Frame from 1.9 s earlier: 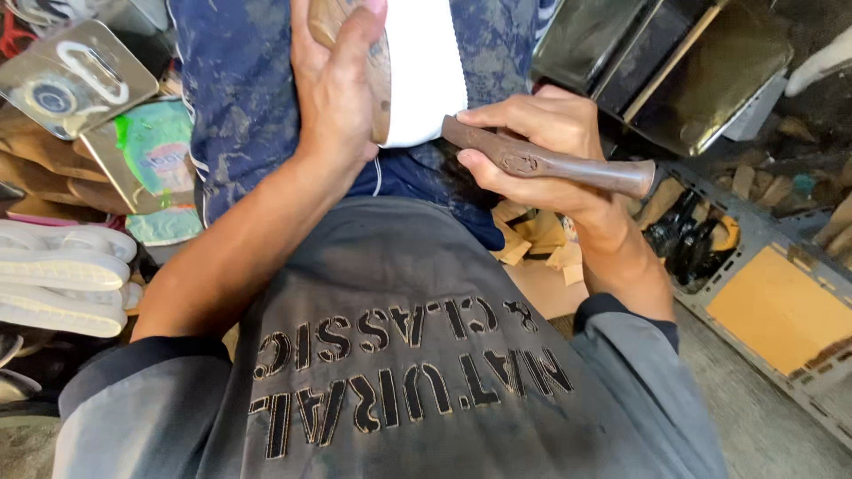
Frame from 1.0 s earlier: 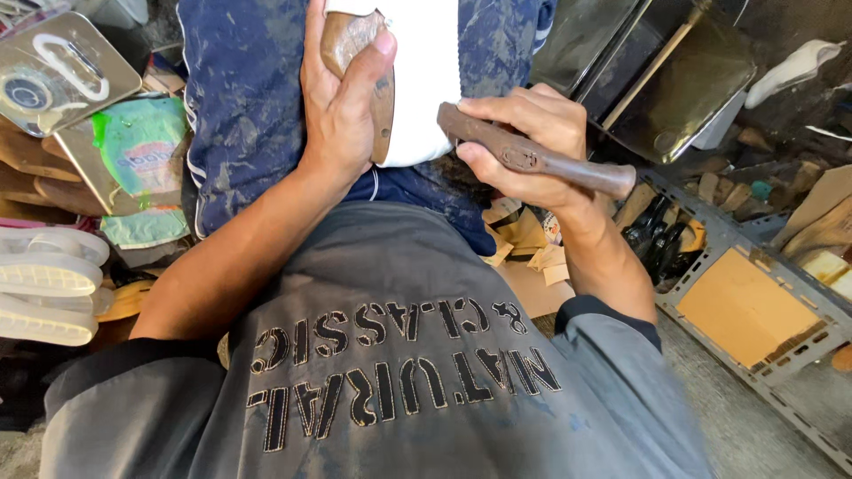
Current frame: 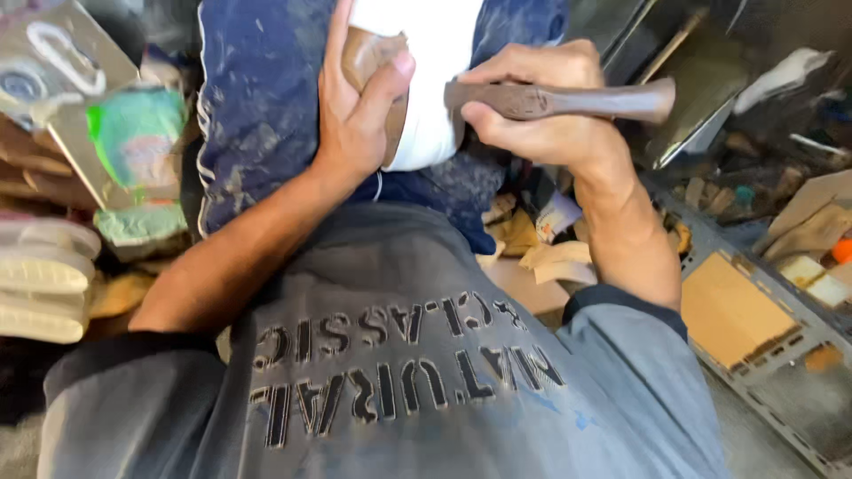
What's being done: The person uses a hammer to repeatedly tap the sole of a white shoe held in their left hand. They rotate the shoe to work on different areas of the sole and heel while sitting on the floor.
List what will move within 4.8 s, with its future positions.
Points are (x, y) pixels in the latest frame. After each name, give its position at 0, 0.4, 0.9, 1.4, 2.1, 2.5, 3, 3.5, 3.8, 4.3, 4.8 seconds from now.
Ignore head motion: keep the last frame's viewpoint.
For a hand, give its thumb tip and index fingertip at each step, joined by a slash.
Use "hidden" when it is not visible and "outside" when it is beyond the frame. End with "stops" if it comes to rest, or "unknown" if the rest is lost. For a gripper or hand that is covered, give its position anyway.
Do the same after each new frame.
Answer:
white shoe on a wooden last: (413, 60) (417, 95) (409, 86) (408, 84) (407, 93) (406, 97) (400, 98) (409, 97) stops
cobbler's hammer with wooden handle: (539, 101) (521, 177) (515, 135) (513, 172) (493, 158) (503, 166) (499, 143) (510, 158) (516, 136) (529, 151) (529, 138)
left hand: (405, 72)/outside (399, 118)/(359, 40) (397, 114)/(360, 33) (423, 58)/outside (422, 73)/(394, 1) (415, 64)/outside (417, 72)/(387, 10) (421, 77)/outside (424, 82)/outside (425, 95)/outside (429, 110)/(383, 12)
right hand: (466, 119)/(465, 97) (475, 162)/(479, 126) (454, 135)/(454, 113) (469, 159)/(474, 128) (447, 147)/(449, 125) (455, 151)/(466, 118) (449, 135)/(453, 113) (463, 144)/(472, 108) (459, 128)/(464, 103) (474, 140)/(483, 101) (464, 135)/(470, 112)

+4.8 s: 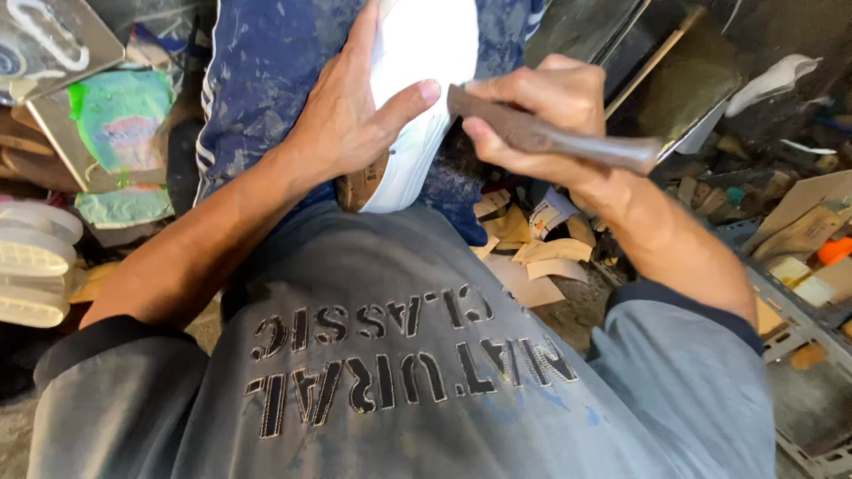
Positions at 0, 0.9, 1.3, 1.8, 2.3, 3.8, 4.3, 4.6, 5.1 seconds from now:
white shoe on a wooden last: (415, 85) (425, 73) (431, 78) (428, 86) (430, 75) (436, 110) (444, 105) (444, 38) (401, 12)
cobbler's hammer with wooden handle: (532, 133) (542, 131) (552, 113) (585, 118) (575, 79) (615, 90) outside (774, 93) (589, 137)
left hand: (432, 101)/outside (437, 84)/outside (445, 89)/outside (449, 106)/outside (453, 108)/outside (468, 146)/(419, 22) (482, 174)/(431, 23) (449, 140)/outside (481, 74)/outside
right hand: (467, 129)/(474, 105) (483, 120)/(496, 76) (482, 98)/(488, 72) (519, 105)/(530, 61) (500, 89)/(504, 61) (524, 99)/(537, 43) (531, 49)/(511, 42) (696, 63)/(758, 33) (544, 99)/(568, 55)

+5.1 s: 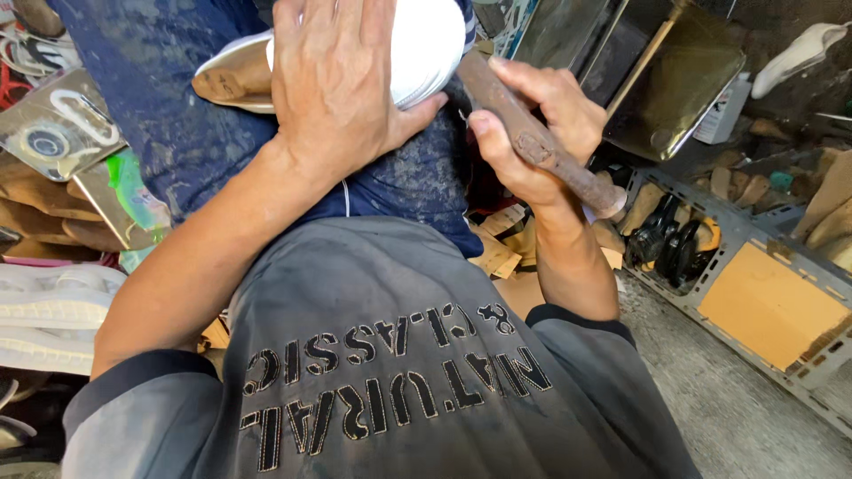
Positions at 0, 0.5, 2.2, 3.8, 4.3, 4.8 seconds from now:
white shoe on a wooden last: (339, 56) (336, 70) (359, 72) hidden hidden hidden
cobbler's hammer with wooden handle: (535, 144) (542, 109) (632, 59) (524, 145) (509, 142) (513, 169)
left hand: (436, 97)/outside (426, 118)/(403, 20) (347, 159)/(302, 115) unknown
right hand: (482, 113)/(499, 69) (468, 110)/(472, 85) (537, 88)/(527, 68) (462, 148)/(465, 118) (445, 144)/(447, 124) (463, 159)/(466, 127)

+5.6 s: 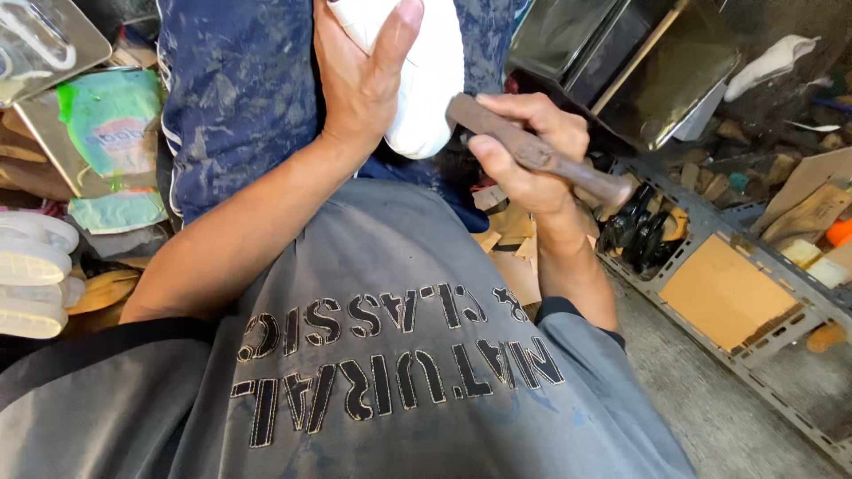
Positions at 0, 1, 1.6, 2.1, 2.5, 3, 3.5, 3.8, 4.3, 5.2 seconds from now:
white shoe on a wooden last: (410, 51) (399, 45) (396, 65) (397, 60) (402, 54) (410, 45) (421, 50) (423, 47) (424, 46) outside
cobbler's hammer with wooden handle: (532, 152) (533, 74) (511, 138) (516, 100) (561, 99) (513, 99) (532, 91) (567, 41) (586, 17) (593, 107)
left hand: (408, 26)/outside (408, 60)/(358, 5) (392, 83)/(367, 20) (397, 99)/(379, 47) unknown
right hand: (479, 141)/(487, 105) (456, 99)/(457, 83) (454, 135)/(456, 105) (448, 108)/(448, 77) (493, 93)/(493, 58) (450, 73)/(459, 38) (476, 71)/(490, 22) (485, 40)/(488, 15) (504, 10)/outside (546, 53)/(583, 14)

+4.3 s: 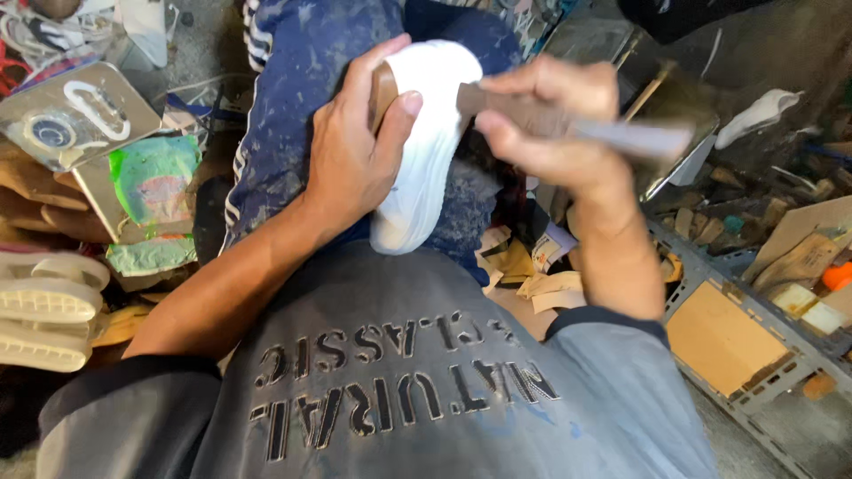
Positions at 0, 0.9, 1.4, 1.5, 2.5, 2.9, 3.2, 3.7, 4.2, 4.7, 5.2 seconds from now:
white shoe on a wooden last: (421, 140) (485, 76) (483, 92) (480, 104) (357, 92) (401, 142) (387, 110) (326, 90) (413, 125) (418, 134) (426, 134)
cobbler's hammer with wooden handle: (549, 120) (559, 187) (590, 148) (595, 122) (524, 171) (572, 142) (498, 179) (425, 196) (575, 160) (576, 70) (616, 95)
left hand: (413, 101)/(403, 44) (480, 51)/(462, 49) (470, 94)/(469, 88) (465, 101)/(466, 91) (402, 100)/(288, 26) (397, 219)/(385, 176) (391, 211)/(350, 113) (351, 222)/(284, 111) (406, 183)/(392, 119) (418, 189)/(402, 145) (416, 178)/(402, 126)
right hand: (484, 115)/(488, 90) (518, 146)/(546, 118) (522, 137)/(524, 117) (520, 128)/(517, 112) (520, 190)/(522, 190) (550, 161)/(553, 143) (489, 205)/(501, 177) (426, 246)/(426, 209) (544, 187)/(528, 177) (537, 117)/(536, 91) unknown

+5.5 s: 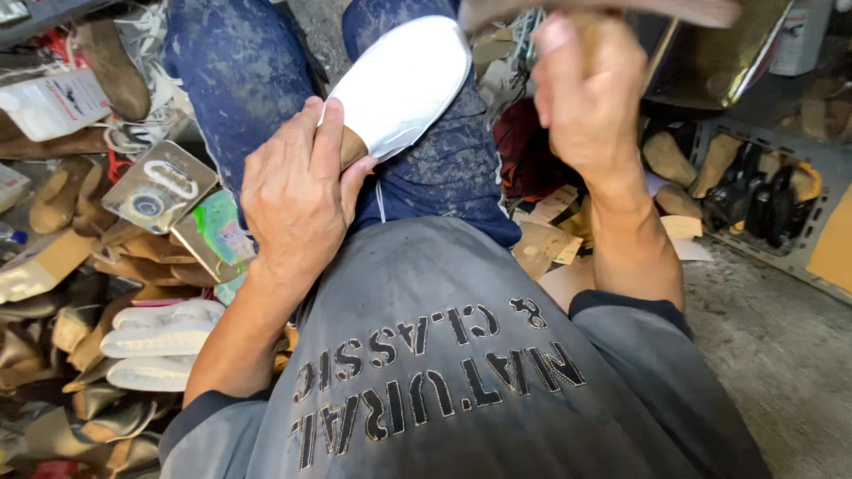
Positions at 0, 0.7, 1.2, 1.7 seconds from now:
white shoe on a wooden last: (373, 110) (374, 105) (368, 107) (366, 95)
cobbler's hammer with wooden handle: (586, 5) (473, 63) (467, 142) (503, 67)
left hand: (373, 161)/(334, 110) (375, 159)/(338, 110) (368, 152)/(326, 99) (367, 155)/(331, 84)
right hand: (537, 46)/(543, 94) (454, 105)/(457, 64) (450, 162)/(459, 144) (479, 93)/(499, 62)

